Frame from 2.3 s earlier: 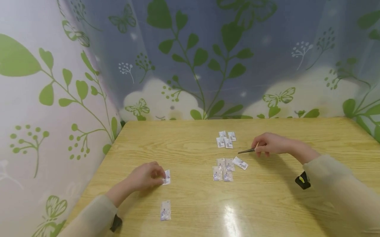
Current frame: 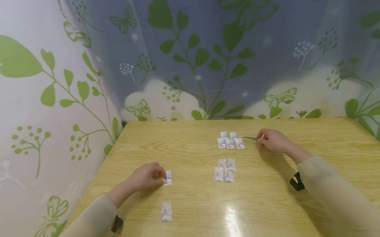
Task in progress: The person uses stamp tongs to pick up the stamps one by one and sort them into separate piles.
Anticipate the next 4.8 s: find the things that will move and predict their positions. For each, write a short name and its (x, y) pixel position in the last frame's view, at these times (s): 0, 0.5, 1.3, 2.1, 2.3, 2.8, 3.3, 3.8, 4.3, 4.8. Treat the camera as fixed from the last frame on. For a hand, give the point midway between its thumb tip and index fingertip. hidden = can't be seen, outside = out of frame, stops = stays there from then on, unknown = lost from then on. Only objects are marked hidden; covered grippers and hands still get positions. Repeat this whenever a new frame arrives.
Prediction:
metal stamp tongs: (254, 138) (241, 141) (202, 156) (182, 167) (179, 170) (179, 170) (196, 152) (236, 136) (260, 130) (264, 130)
small white stamp packet: (167, 178) (167, 178) (167, 178) (168, 177) (168, 178) (168, 177) (183, 157) (220, 139) (244, 133) (248, 133)
left hand: (166, 177) (166, 177) (167, 177) (167, 177) (167, 177) (166, 177) (168, 191) (169, 202) stops
right hand: (254, 139) (243, 141) (205, 155) (185, 164) (183, 166) (183, 166) (200, 149) (236, 136) (260, 130) (264, 129)

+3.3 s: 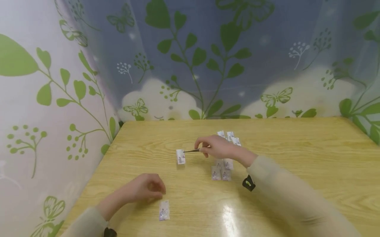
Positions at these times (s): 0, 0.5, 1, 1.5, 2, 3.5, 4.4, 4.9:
metal stamp tongs: (194, 151) (233, 135) (257, 129) (260, 129) (257, 132) (246, 146) (206, 178) (188, 190)
small white stamp packet: (180, 157) (217, 139) (241, 132) (245, 132) (243, 137) stops
left hand: (165, 190) (167, 201) stops
right hand: (197, 148) (233, 135) (256, 129) (260, 128) (257, 132) (247, 145) (209, 175) (192, 186)

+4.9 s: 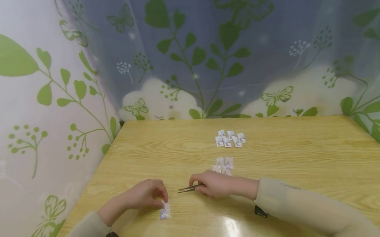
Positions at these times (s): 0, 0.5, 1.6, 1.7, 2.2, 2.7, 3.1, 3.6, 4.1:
metal stamp tongs: (188, 189) (181, 192) (184, 192) (189, 187) (224, 165) (247, 165) (248, 167) (251, 165) (286, 162)
translucent pinkish stamp packet: (165, 210) (166, 209) (172, 202) (175, 197) (209, 171) (234, 171) stops
left hand: (166, 200) (164, 200) (166, 191) (166, 185) (180, 170) (198, 173) (208, 177) (204, 175) (183, 164)
right hand: (192, 186) (185, 189) (190, 187) (194, 182) (227, 164) (249, 163) (249, 163) (253, 162) (284, 162)

